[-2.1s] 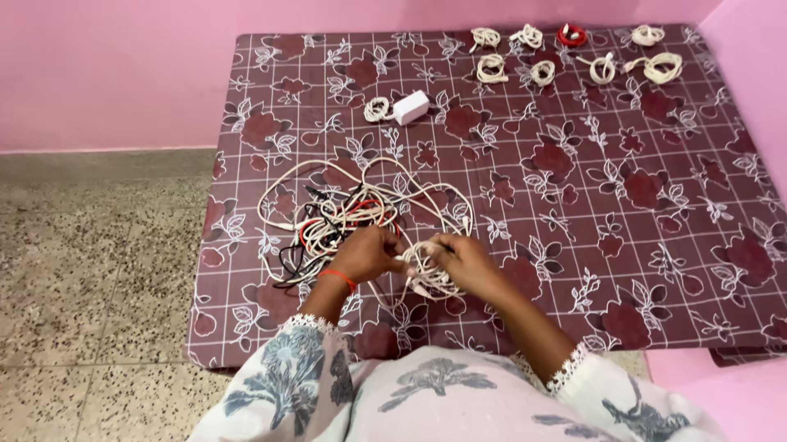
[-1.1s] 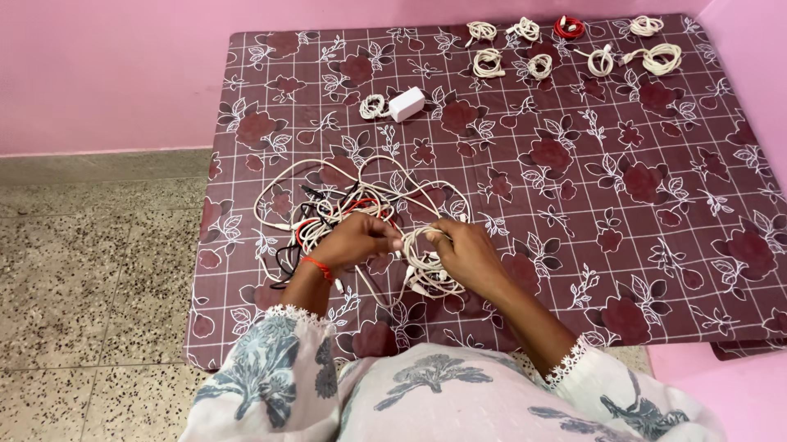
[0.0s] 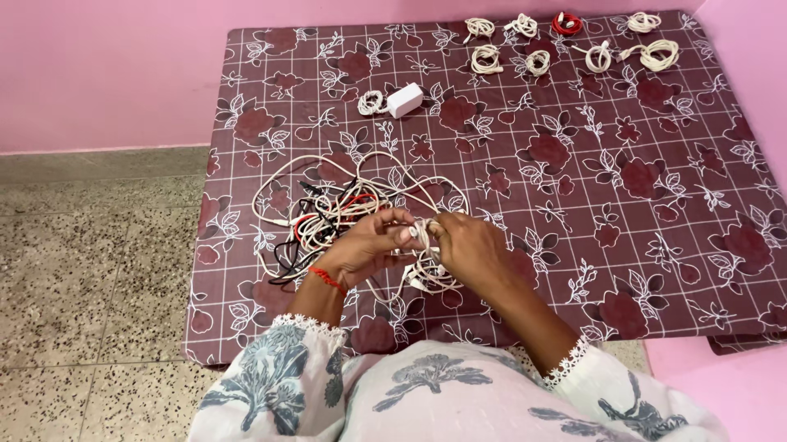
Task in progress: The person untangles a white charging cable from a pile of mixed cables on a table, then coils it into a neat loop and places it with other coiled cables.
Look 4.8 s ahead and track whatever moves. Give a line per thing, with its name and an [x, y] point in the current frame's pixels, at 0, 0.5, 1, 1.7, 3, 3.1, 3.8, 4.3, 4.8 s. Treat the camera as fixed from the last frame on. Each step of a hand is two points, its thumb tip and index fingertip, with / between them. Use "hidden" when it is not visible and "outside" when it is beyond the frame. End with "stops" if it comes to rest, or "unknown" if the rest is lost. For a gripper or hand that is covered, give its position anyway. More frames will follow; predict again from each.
white charging cable: [423, 233] [414, 238] [404, 230] [403, 232] [414, 204] [417, 203] [435, 201] [407, 181] [444, 187]
left hand: [408, 233]/[407, 222] [411, 241]/[407, 225] [400, 233]/[395, 219] [388, 225]/[400, 226] [414, 197]/[409, 187] [413, 204]/[410, 196] [424, 190]/[442, 208] [375, 158]/[405, 174] [417, 172]/[445, 191]
right hand: [443, 226]/[439, 227] [419, 235]/[422, 230] [413, 234]/[416, 231] [415, 227]/[413, 221] [426, 226]/[421, 223] [430, 221]/[426, 216] [453, 196]/[447, 201] [461, 205]/[453, 202] [448, 196]/[452, 190]

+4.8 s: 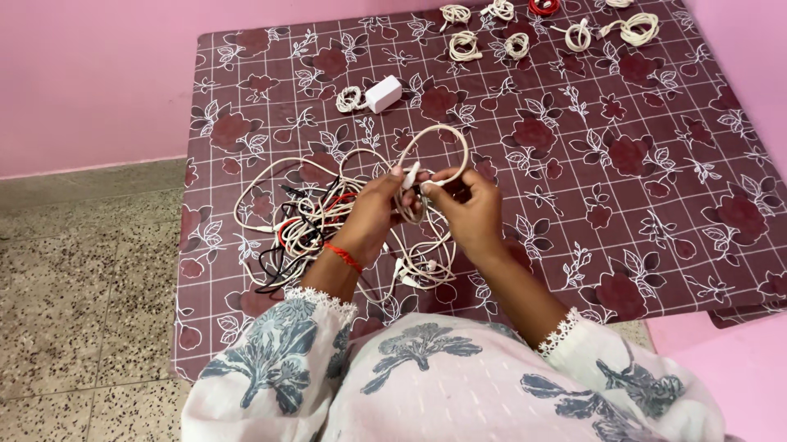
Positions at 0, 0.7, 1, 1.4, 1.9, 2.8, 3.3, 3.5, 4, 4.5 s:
white charging cable: [424, 178] [429, 187] [427, 194] [411, 201] [402, 197] [415, 177] [418, 185] [419, 187] [424, 185] [432, 195]
left hand: [395, 165]/[425, 182] [409, 170]/[430, 191] [408, 173]/[428, 196] [396, 175]/[414, 193] [378, 179]/[391, 200] [401, 151]/[404, 178] [404, 157]/[409, 183] [408, 160]/[413, 186] [411, 170]/[423, 190] [412, 180]/[424, 192]
right hand: [429, 186]/[432, 180] [425, 194]/[436, 180] [427, 201]/[437, 185] [435, 218]/[422, 197] [495, 171]/[494, 160] [423, 191]/[428, 189] [429, 191]/[438, 176] [428, 193]/[438, 171] [424, 195]/[430, 186] [441, 184]/[444, 176]

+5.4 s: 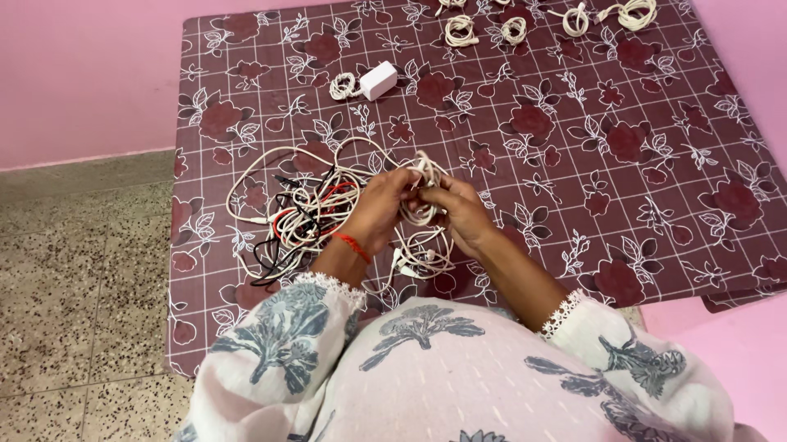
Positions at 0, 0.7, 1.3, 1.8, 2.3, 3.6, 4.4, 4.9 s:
white charging cable: [422, 188] [410, 202] [406, 193] [403, 197] [413, 187] [413, 192] [426, 192] [415, 196]
left hand: [412, 176]/[422, 186] [400, 181]/[414, 191] [391, 178]/[394, 188] [390, 182]/[403, 189] [399, 174]/[413, 179] [410, 179]/[413, 185] [424, 194]/[425, 198] [404, 182]/[411, 190]
right hand: [422, 194]/[418, 182] [440, 199]/[438, 203] [460, 173]/[463, 167] [420, 187]/[424, 183] [411, 199]/[428, 176] [423, 186]/[411, 189] [429, 202]/[427, 182] [437, 201]/[427, 179]

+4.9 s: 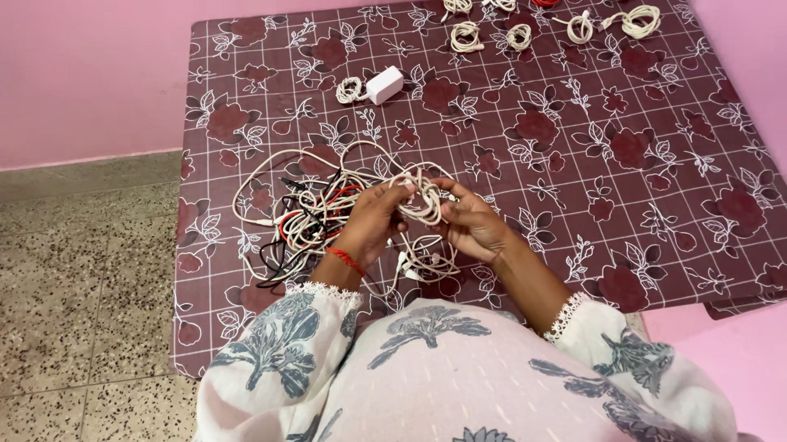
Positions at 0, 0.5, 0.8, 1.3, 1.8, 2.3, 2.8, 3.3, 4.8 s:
left hand: [410, 187]/[417, 194] [417, 200]/[416, 208] [412, 202]/[408, 212] [417, 189]/[426, 193] [425, 199]/[427, 193] [425, 201]/[428, 200] [415, 198]/[420, 202] [405, 200]/[404, 196] [416, 201]/[411, 199]
right hand: [442, 206]/[433, 183] [465, 191]/[464, 182] [448, 191]/[451, 180] [452, 185]/[449, 176] [439, 188]/[425, 191] [431, 205]/[426, 194] [441, 205]/[432, 193] [440, 195]/[437, 182] [424, 207]/[424, 197]

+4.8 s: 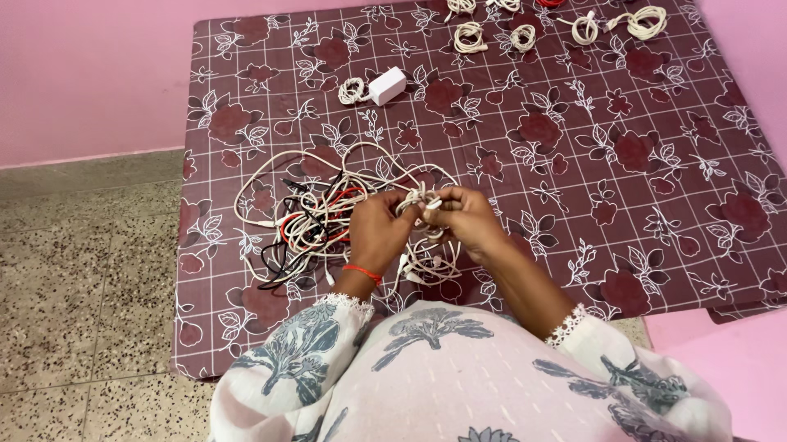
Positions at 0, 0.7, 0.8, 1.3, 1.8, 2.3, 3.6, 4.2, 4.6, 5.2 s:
white charging cable: [422, 207] [424, 200] [428, 200] [431, 207] [412, 209] [389, 220] [387, 221] [428, 242] [439, 221] [518, 208]
left hand: [418, 205]/[412, 203] [422, 203]/[415, 203] [427, 208]/[417, 208] [427, 204]/[419, 189] [391, 192]/[411, 195] [364, 190]/[383, 199] [359, 211]/[362, 208] [396, 227]/[392, 203] [399, 195]/[414, 202] [350, 211]/[355, 210]
right hand: [426, 211]/[425, 201] [429, 207]/[435, 191] [432, 204]/[439, 189] [439, 212]/[436, 193] [433, 224]/[432, 197] [414, 228]/[407, 212] [419, 234]/[418, 223] [462, 235]/[459, 226] [473, 222]/[472, 216] [569, 206]/[571, 201]

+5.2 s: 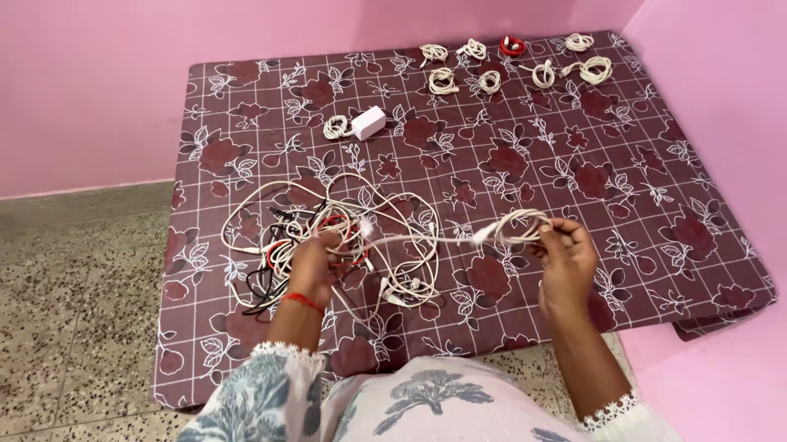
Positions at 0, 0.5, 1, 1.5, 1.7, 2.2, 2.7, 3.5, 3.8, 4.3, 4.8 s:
white charging cable: [498, 230] [451, 236] [420, 234] [426, 233] [426, 235] [422, 241] [414, 247] [445, 198] [433, 211] [435, 223] [452, 197]
left hand: [335, 234]/[340, 233] [438, 256]/[449, 245] [393, 222]/[399, 211] [411, 229]/[423, 213] [413, 228]/[424, 207] [402, 235]/[408, 224] [242, 250]/[243, 241] [422, 196]/[427, 195] [368, 210]/[362, 216] [268, 193]/[270, 206] [275, 208]/[277, 219]
right hand: [544, 227]/[546, 223] [459, 220]/[460, 213] [444, 226]/[445, 223] [439, 233]/[439, 228] [440, 234]/[439, 228] [431, 251]/[433, 235] [542, 212]/[543, 218] [486, 204]/[490, 211] [525, 192]/[530, 213] [601, 209]/[604, 217] [592, 152]/[594, 162]

